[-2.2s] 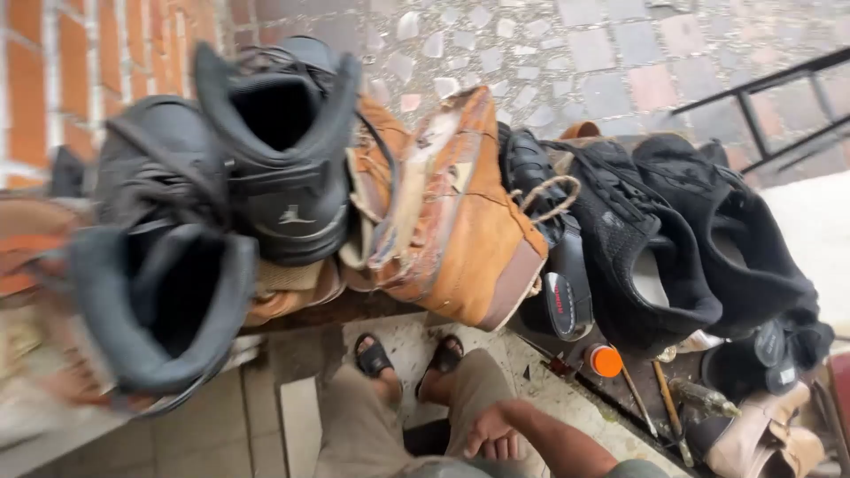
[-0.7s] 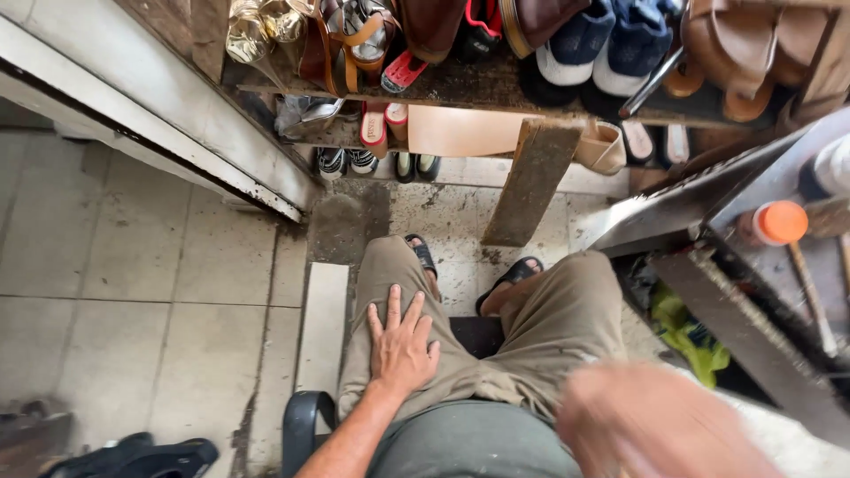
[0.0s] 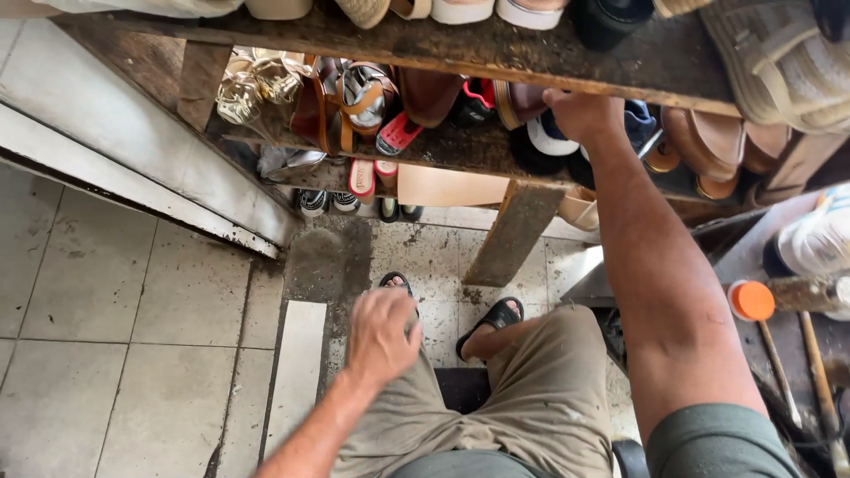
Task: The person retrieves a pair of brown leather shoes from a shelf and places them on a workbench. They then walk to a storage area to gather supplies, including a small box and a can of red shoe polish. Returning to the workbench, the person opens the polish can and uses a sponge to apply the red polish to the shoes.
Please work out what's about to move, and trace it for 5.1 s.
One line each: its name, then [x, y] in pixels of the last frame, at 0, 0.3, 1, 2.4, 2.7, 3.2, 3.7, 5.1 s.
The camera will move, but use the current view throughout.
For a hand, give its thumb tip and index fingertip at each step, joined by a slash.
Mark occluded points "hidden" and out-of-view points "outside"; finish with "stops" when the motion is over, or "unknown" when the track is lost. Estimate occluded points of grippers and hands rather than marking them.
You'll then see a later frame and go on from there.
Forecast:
brown leather ankle boot: [428, 93] [428, 93] [381, 206] hidden hidden hidden hidden hidden
brown leather ankle boot: [523, 102] [520, 111] [551, 399] outside outside hidden hidden hidden
left hand: [415, 321]/[412, 312] [453, 144]/[458, 78] [339, 292]/[316, 293] unknown
right hand: [546, 91]/[560, 92] [557, 95]/[552, 114] [590, 425]/[603, 437] outside unknown

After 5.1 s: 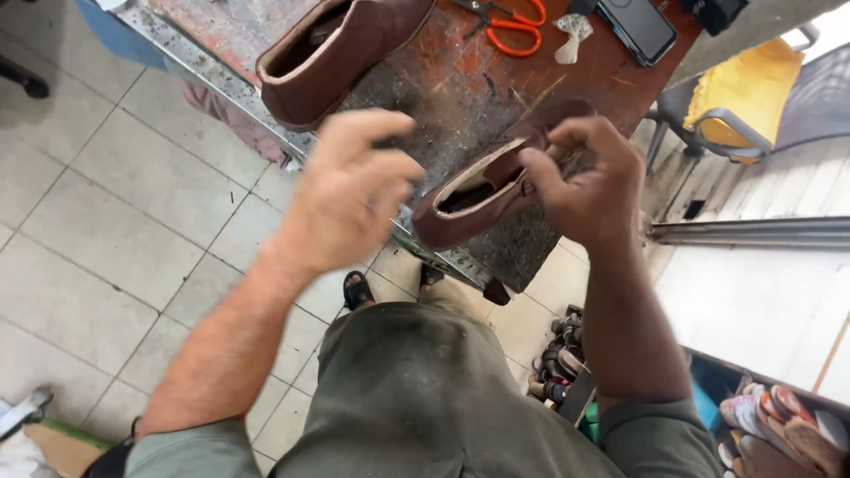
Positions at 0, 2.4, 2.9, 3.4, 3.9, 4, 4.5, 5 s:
left hand: [400, 174]/[415, 171] [305, 435]/[305, 434] [191, 437]/[193, 438] [55, 458]/[66, 461] outside outside outside outside

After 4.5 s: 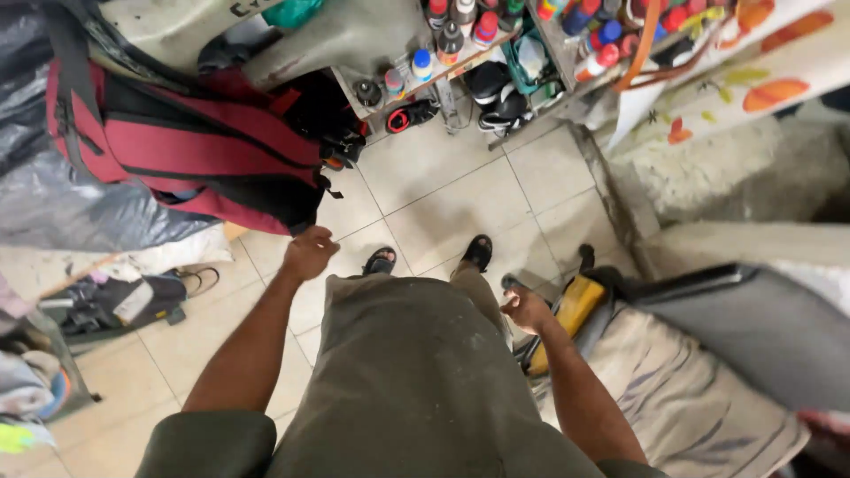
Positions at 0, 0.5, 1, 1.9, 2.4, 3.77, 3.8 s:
left hand: [338, 244]/[330, 235] [367, 351]/[357, 350] [380, 301]/[367, 303] [460, 263]/[434, 268] [483, 273]/[471, 274] [481, 188]/[467, 188] [482, 173]/[467, 173]
right hand: [499, 308]/[504, 295] [573, 221]/[576, 212] [611, 99]/[605, 100] outside outside outside outside

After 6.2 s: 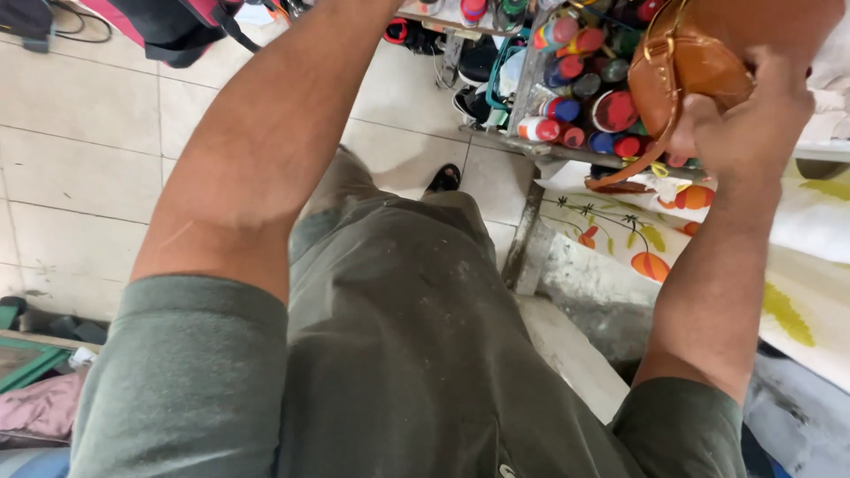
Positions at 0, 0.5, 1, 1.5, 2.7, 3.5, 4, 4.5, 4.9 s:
tan leather handbag: [724, 56] [688, 75] stops
small green and white box: hidden [508, 121] [508, 121] [508, 121] [508, 121] [529, 128] [525, 134] [545, 154] [552, 164]
right hand: [704, 99]/[746, 53] [514, 196]/[516, 200] [500, 158]/[511, 161] [493, 139]/[509, 142] [503, 123]/[524, 126] [505, 120]/[539, 137] [508, 137]/[527, 129] [544, 155]/[553, 143] [552, 163]/[558, 155]

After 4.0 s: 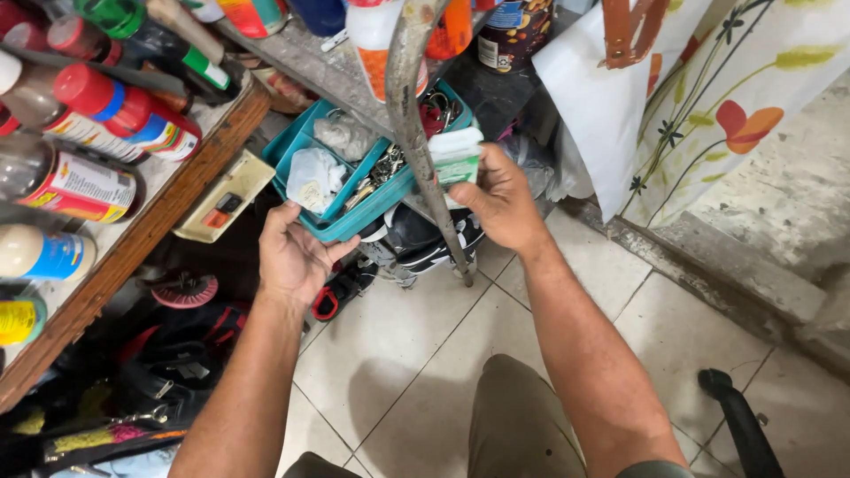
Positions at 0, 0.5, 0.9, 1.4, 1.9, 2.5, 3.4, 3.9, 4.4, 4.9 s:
teal plastic compartment tray: [356, 159] [349, 169] [351, 169] [344, 171] [353, 146] [335, 135] stops
small green and white box: [454, 159] [507, 127] [537, 122] [532, 150] [513, 167] [488, 265] [152, 456] [188, 440] outside hidden
left hand: [291, 202]/[322, 197] [303, 217]/[329, 213] [308, 220]/[327, 219] [305, 214]/[328, 213] [338, 165]/[359, 170] [385, 297]/[387, 304] [197, 470]/[163, 434] [253, 436]/[222, 398] outside unknown
right hand: [448, 193]/[452, 157] [509, 130]/[497, 115] [537, 123]/[528, 114] [510, 163]/[527, 140] [495, 181]/[511, 158] [480, 281]/[500, 258] outside/[125, 425] [198, 452]/[145, 416] outside unknown

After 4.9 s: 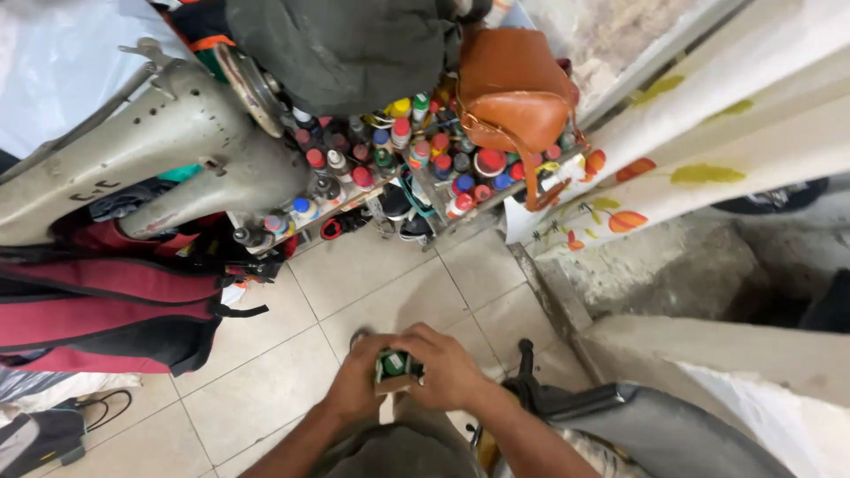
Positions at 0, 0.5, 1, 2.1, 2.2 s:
tan leather handbag: [515, 88] [508, 80] [556, 79] [654, 308] [594, 317]
small green and white box: [394, 368] [339, 345] [349, 308] [354, 258] [341, 246]
left hand: [409, 381]/[399, 343] [347, 362]/[343, 320] [363, 322]/[353, 286] [380, 259]/[357, 230] [369, 248]/[346, 218]
right hand: [405, 385]/[393, 344] [507, 121]/[519, 79] [608, 75]/[612, 70] [826, 330]/[791, 302] [757, 344]/[719, 295]

